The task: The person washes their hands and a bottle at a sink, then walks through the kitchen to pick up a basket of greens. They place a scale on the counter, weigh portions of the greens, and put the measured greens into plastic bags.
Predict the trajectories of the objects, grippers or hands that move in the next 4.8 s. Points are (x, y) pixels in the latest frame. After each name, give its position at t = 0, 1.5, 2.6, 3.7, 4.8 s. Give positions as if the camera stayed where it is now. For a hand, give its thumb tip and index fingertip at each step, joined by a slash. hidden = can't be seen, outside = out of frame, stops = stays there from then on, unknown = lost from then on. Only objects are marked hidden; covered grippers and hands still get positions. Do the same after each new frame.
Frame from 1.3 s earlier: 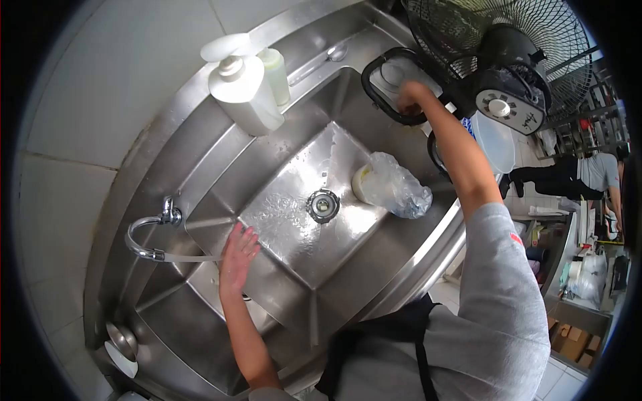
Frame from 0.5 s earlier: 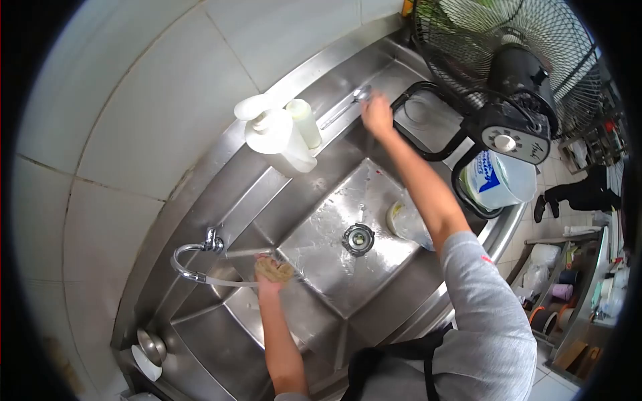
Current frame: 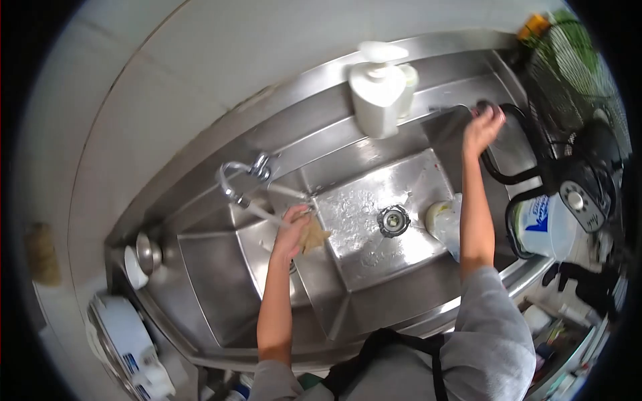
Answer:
tan cleaning cloth: (313, 233) (258, 312) (288, 207) (457, 83) (447, 84)
large white pump bottle: (377, 95) (377, 95) (377, 95) (340, 113) (341, 112)
metal spoon: (465, 107) (188, 287) hidden hidden hidden
left hand: (306, 213)/(307, 209) (252, 297)/(252, 289) (259, 232)/(259, 209) (379, 110)/(323, 95) (327, 207)/(325, 201)
right hand: (491, 106)/(489, 104) (194, 282)/(203, 273) (278, 210)/(287, 195) (458, 96)/(460, 89) (445, 93)/(445, 87)

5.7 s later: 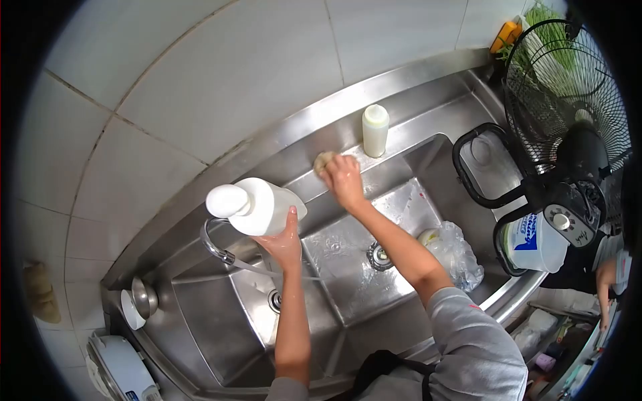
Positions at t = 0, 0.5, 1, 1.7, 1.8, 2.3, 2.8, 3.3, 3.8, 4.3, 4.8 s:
tan cleaning cloth: (324, 163) (392, 140) hidden hidden hidden (434, 153) (439, 149) (372, 148) (267, 252) (316, 258) (309, 261)
large white pump bottle: (263, 208) (283, 177) (291, 292) (311, 309) (314, 306) (316, 301) (321, 297) (313, 301) (275, 324) (300, 257) (348, 131)
small pale squeeze bottle: (375, 130) (375, 130) (302, 246) (377, 176) (414, 129) (436, 108) (431, 106) stops
left hand: (293, 207)/(246, 213) (309, 187)/(261, 186) (308, 296)/(278, 295) (332, 322)/(300, 310) (336, 318)/(305, 305) (334, 313)/(308, 301) (338, 312)/(313, 296) (324, 326)/(298, 308) (285, 350)/(263, 333) (299, 328)/(247, 292) (342, 181)/(291, 152)
right hand: (328, 171)/(329, 169) (378, 141)/(394, 131) (309, 266)/(312, 241) (367, 196)/(377, 182) (400, 144)/(422, 134) (424, 123)/(435, 122) (433, 130)/(439, 122) (368, 131)/(385, 120) (272, 248)/(261, 236) (400, 252)/(399, 243) (307, 262)/(305, 260)

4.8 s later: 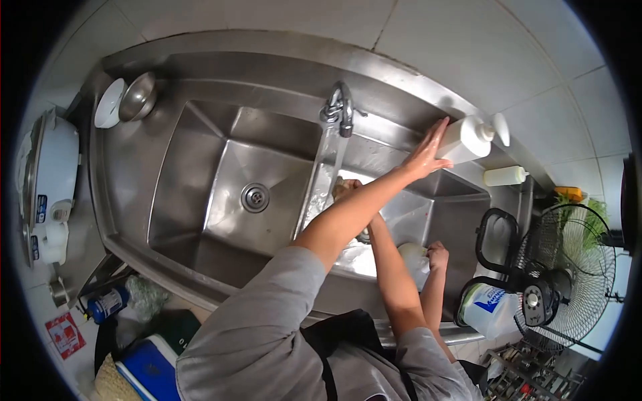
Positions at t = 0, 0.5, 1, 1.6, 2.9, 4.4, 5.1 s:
tan cleaning cloth: (343, 187) (314, 202) (289, 156) (232, 157) (337, 159) (495, 262) (507, 216)
left hand: (451, 164)/(444, 115) (338, 157)/(341, 153) (269, 122)/(281, 121) (233, 155)/(233, 150) (329, 144)/(333, 118) (493, 232)/(506, 229) (415, 217)/(419, 211)
right hand: (343, 188)/(339, 184) (326, 161)/(325, 158) (293, 125)/(292, 122) (234, 158)/(234, 148) (363, 148)/(348, 138) (492, 240)/(492, 243) (501, 197)/(501, 196)

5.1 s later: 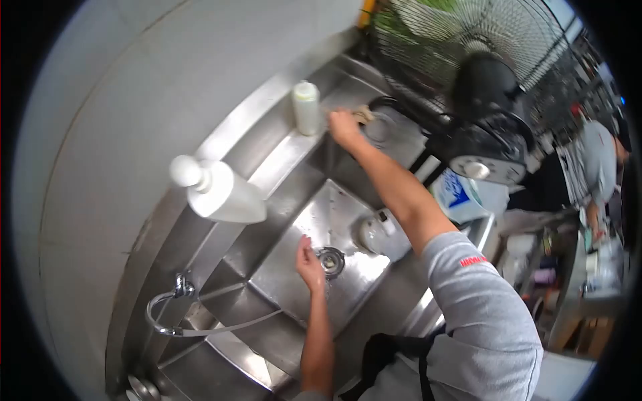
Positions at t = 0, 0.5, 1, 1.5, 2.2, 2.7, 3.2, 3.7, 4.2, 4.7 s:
tan cleaning cloth: (361, 115) (293, 292) (208, 324) (227, 337) (313, 293) (320, 223) (310, 244) (293, 255) (284, 291) (284, 285)
left hand: (309, 245)/(307, 236) (250, 292)/(259, 277) (206, 326)/(208, 313) (194, 283)/(197, 275) (228, 308)/(203, 306) (227, 309)/(202, 300) (226, 311)/(200, 301) (226, 314)/(200, 303) stops
right hand: (333, 119)/(332, 117) (259, 298)/(255, 291) (206, 298)/(203, 304) (218, 298)/(222, 302) (320, 288)/(317, 283) (326, 224)/(322, 221) (313, 242)/(310, 242) (298, 260)/(292, 259) (287, 293)/(284, 290) (286, 283)/(287, 276)

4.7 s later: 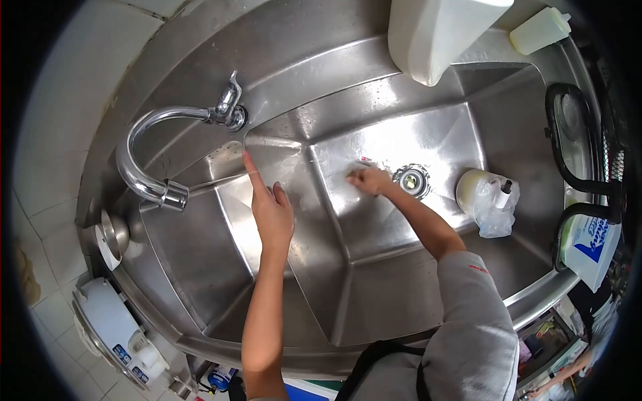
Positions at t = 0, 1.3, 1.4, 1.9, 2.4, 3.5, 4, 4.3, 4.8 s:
tan cleaning cloth: (356, 178) (358, 204) (358, 204) (358, 204) (358, 204) (358, 204) (358, 204) (358, 204) (362, 211)
left hand: (275, 187)/(242, 154) (278, 187)/(243, 154) (279, 184)/(243, 151) (282, 181)/(242, 151) (283, 186)/(243, 154) (281, 183)/(242, 151) (282, 185)/(244, 156) (366, 210)/(366, 182) (365, 215)/(366, 202)
right hand: (359, 176)/(362, 169) (378, 180)/(375, 174) (380, 181)/(378, 175) (408, 181)/(408, 180) (467, 204)/(467, 199) (406, 177)/(407, 178) (420, 182)/(421, 180) (490, 199)/(490, 195) (427, 190)/(426, 187)

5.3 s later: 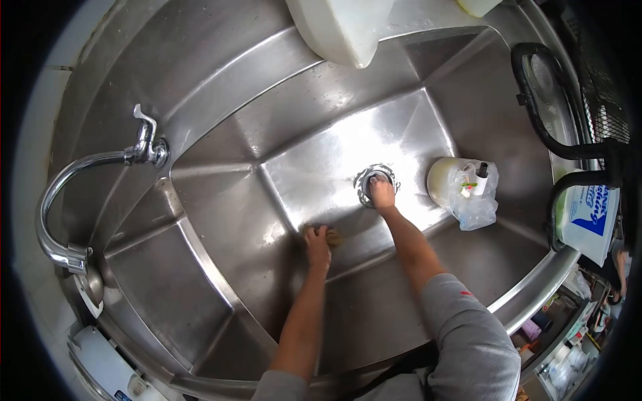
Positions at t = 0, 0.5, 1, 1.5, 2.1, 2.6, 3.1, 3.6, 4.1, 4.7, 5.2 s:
tan cleaning cloth: (327, 237) (329, 259) (329, 267) (314, 240) (280, 221) (243, 188) (259, 205) (274, 220) (289, 235) hidden hidden
chrome faucet lever: (145, 120) (145, 120) (145, 120) (145, 120) (131, 134) (152, 127) stops
left hand: (325, 239)/(327, 227) (322, 252)/(321, 248) (319, 260)/(321, 256) (299, 240)/(298, 237) (249, 246)/(245, 239) (218, 222)/(219, 215) (224, 295)/(242, 272) (238, 242)/(255, 226) (240, 250)/(254, 238) (244, 229)/(257, 217) (211, 187)/(233, 183)
right hand: (371, 181)/(373, 180) (414, 181)/(412, 179) (433, 236)/(430, 234) (335, 263)/(336, 263) (120, 149)/(122, 138) (212, 194)/(216, 189) (229, 227)/(224, 220) (411, 291)/(414, 287) (268, 234)/(263, 218) (455, 256)/(458, 255) (209, 209)/(225, 200)

